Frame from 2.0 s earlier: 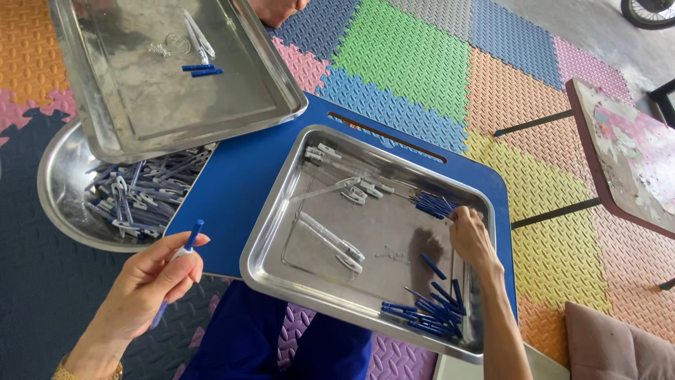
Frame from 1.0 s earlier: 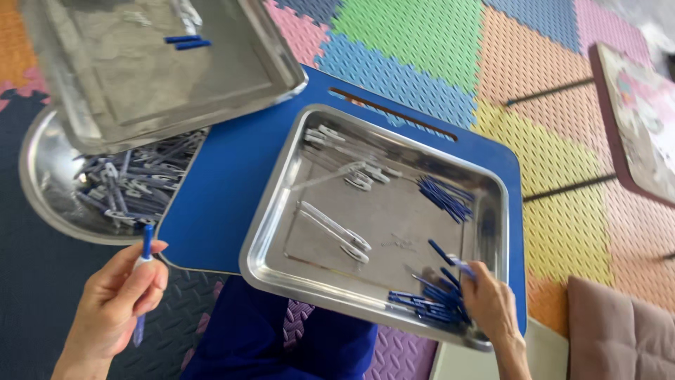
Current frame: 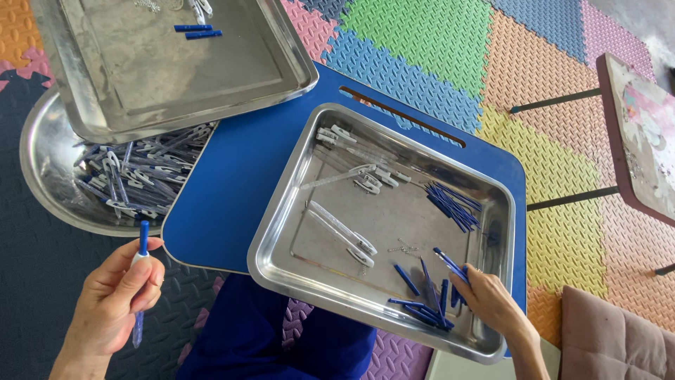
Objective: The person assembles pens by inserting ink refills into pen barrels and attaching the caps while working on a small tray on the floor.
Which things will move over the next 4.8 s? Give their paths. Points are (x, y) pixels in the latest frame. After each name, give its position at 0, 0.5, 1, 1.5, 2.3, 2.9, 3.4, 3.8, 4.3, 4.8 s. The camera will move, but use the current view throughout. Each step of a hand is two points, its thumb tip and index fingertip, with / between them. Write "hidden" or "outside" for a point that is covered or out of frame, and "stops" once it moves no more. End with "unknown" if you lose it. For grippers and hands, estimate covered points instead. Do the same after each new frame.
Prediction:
clear pen with white clip and blue plunger: (140, 277) (129, 284) (96, 310) (99, 306) (113, 302) (130, 292) (263, 273) (342, 344) (348, 373) outside
bunch of blue refills and plungers: (451, 267) (414, 293) (66, 30) (137, 27) outside outside outside hidden hidden hidden
bunch of clear pen barrels: (350, 148) (350, 148) (350, 148) (350, 148) (353, 117) (233, 47) outside hidden hidden hidden
left hand: (146, 265)/(163, 242) (132, 267)/(151, 246) (99, 288)/(119, 265) (103, 304)/(115, 277) (119, 296)/(134, 271) (136, 282)/(155, 257) (282, 283)/(298, 256) (353, 360)/(366, 333) outside/(372, 366) outside/(387, 379)
right hand: (452, 279)/(466, 292) (425, 302)/(439, 304) (287, 102)/(294, 120) (232, 71)/(252, 57) (370, 136)/(375, 147) (245, 35)/(253, 48) (351, 265)/(340, 242) (382, 343)/(387, 340) (384, 371)/(390, 371) outside

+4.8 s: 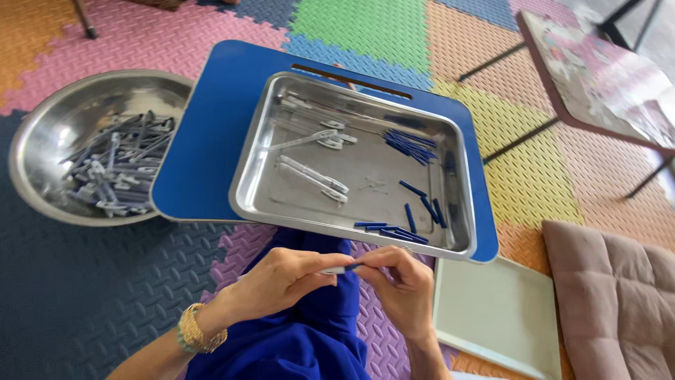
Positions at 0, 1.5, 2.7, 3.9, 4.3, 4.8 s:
clear pen with white clip and blue plunger: (329, 271) (331, 250) (326, 238) (322, 233) (321, 236) (326, 237)
left hand: (333, 284)/(353, 257) (340, 264)/(351, 244) (328, 251)/(338, 228) (321, 244)/(329, 225) (325, 245)/(333, 228) (329, 251)/(338, 229)
right hand: (353, 268)/(365, 266) (366, 239)/(358, 237) (382, 223)/(366, 216) (378, 226)/(372, 218) (370, 226)/(364, 221) (365, 227)/(376, 222)

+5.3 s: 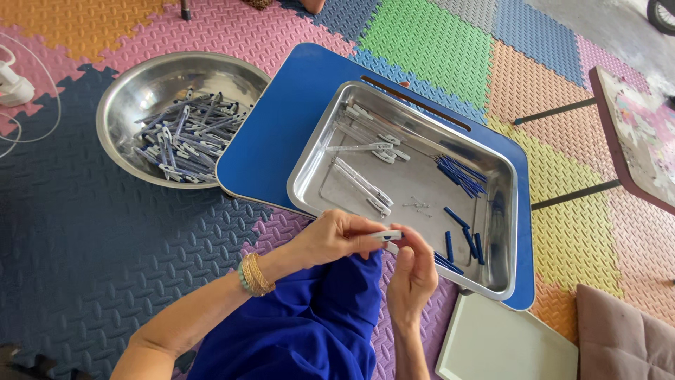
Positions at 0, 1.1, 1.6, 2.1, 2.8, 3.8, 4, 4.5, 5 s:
clear pen with white clip and blue plunger: (374, 236) (167, 161) (188, 119) stops
blue ink refill: hidden hidden hidden hidden (453, 181) (431, 213) (431, 211) (454, 205) (458, 211)
left hand: (382, 244)/(393, 233) (176, 155)/(182, 148) (196, 130)/(162, 118) (339, 174)/(351, 161) (412, 198)/(413, 201) (420, 178)/(417, 169) (423, 179)/(419, 170) (453, 182)/(452, 176) (387, 146)/(390, 143)
right hand: (407, 247)/(403, 231) (359, 304)/(355, 304) (357, 300)/(354, 301) (376, 296)/(372, 296) (462, 200)/(467, 192) (442, 241)/(441, 237) (439, 240)/(437, 237) (452, 235)/(449, 232) (462, 241)/(459, 237)

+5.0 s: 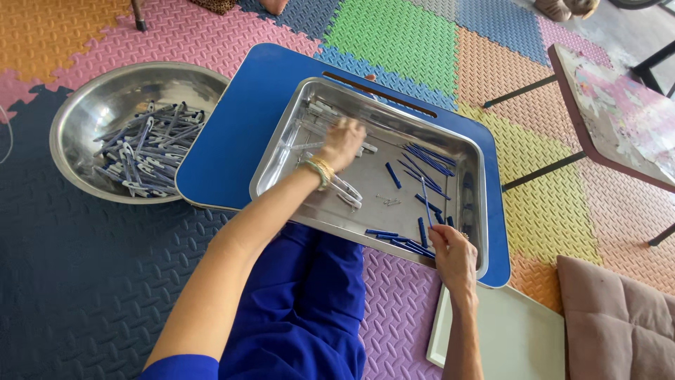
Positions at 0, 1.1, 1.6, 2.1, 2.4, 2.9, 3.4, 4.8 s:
clear pen barrel with white clip: (316, 146) (337, 159) (371, 178) (374, 186) (377, 192) (374, 206) (373, 218) (374, 222)
blue ink refill: (427, 203) (400, 205) hidden hidden hidden hidden hidden hidden
blue pen plunger cap: hidden hidden hidden (430, 213) (406, 215) (417, 215) (425, 220) (411, 220)
left hand: (354, 144)/(357, 141) (355, 176)/(369, 182) (371, 190)/(387, 177) (379, 196)/(391, 176) (390, 210)/(399, 191) (388, 220)/(396, 218) (379, 227)/(393, 217) (387, 235)/(405, 216)
right hand: (433, 232)/(430, 228) (425, 230)/(427, 227) (434, 200)/(438, 182) (426, 226)/(422, 215) (414, 231)/(409, 217) (437, 221)/(431, 212) (447, 221)/(438, 215) (412, 228)/(414, 217)

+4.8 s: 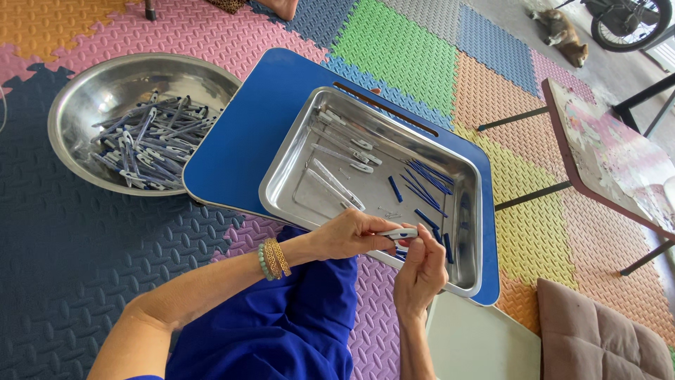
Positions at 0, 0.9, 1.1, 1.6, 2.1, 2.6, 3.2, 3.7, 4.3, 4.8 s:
clear pen barrel with white clip: (390, 234) (390, 233) (386, 222) (326, 176) (152, 146) (293, 287) (300, 287) (166, 131) (145, 180) (145, 180)
blue pen plunger cap: (416, 233) (413, 230) (409, 216) (376, 237) (345, 257) (315, 277) (318, 281) hidden hidden hidden
blue ink refill: hidden hidden hidden hidden hidden hidden hidden hidden (415, 196) (405, 212)
left hand: (391, 247)/(409, 229) (386, 247)/(406, 232) (377, 226)/(386, 241) (319, 182)/(319, 207) (164, 137)/(168, 109) (300, 298)/(308, 303) (301, 296)/(318, 299) (176, 136)/(180, 117) (350, 190)/(356, 191) (339, 177)/(341, 175)
right hand: (417, 241)/(418, 230) (421, 238)/(417, 227) (432, 240)/(435, 222) (425, 254)/(424, 244) (428, 264)/(426, 255) (313, 285)/(317, 268) (330, 291)/(334, 275) (436, 239)/(437, 232) (425, 212)/(424, 203) (409, 220)/(404, 214)

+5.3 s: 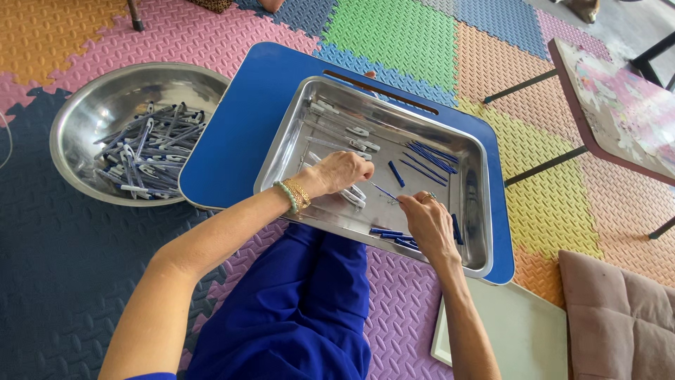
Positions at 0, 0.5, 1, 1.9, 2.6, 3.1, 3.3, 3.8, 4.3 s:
clear pen barrel with white clip: (352, 190) (352, 190) (352, 190) (352, 190) (349, 187) (379, 186) (414, 187) (512, 185) (490, 190)
left hand: (363, 178)/(364, 177) (363, 178)/(364, 177) (363, 183)/(364, 181) (370, 188)/(374, 180) (351, 190)/(354, 185) (360, 192)/(362, 189) (369, 195)/(372, 189) (388, 183)/(409, 160) (395, 198)/(409, 187)
right hand: (400, 205)/(399, 203) (400, 206)/(399, 205) (397, 206)/(400, 206) (391, 209)/(379, 200) (400, 216)/(388, 207) (404, 204)/(389, 195) (403, 196)/(396, 188) (430, 207)/(433, 197) (437, 213)/(431, 201)

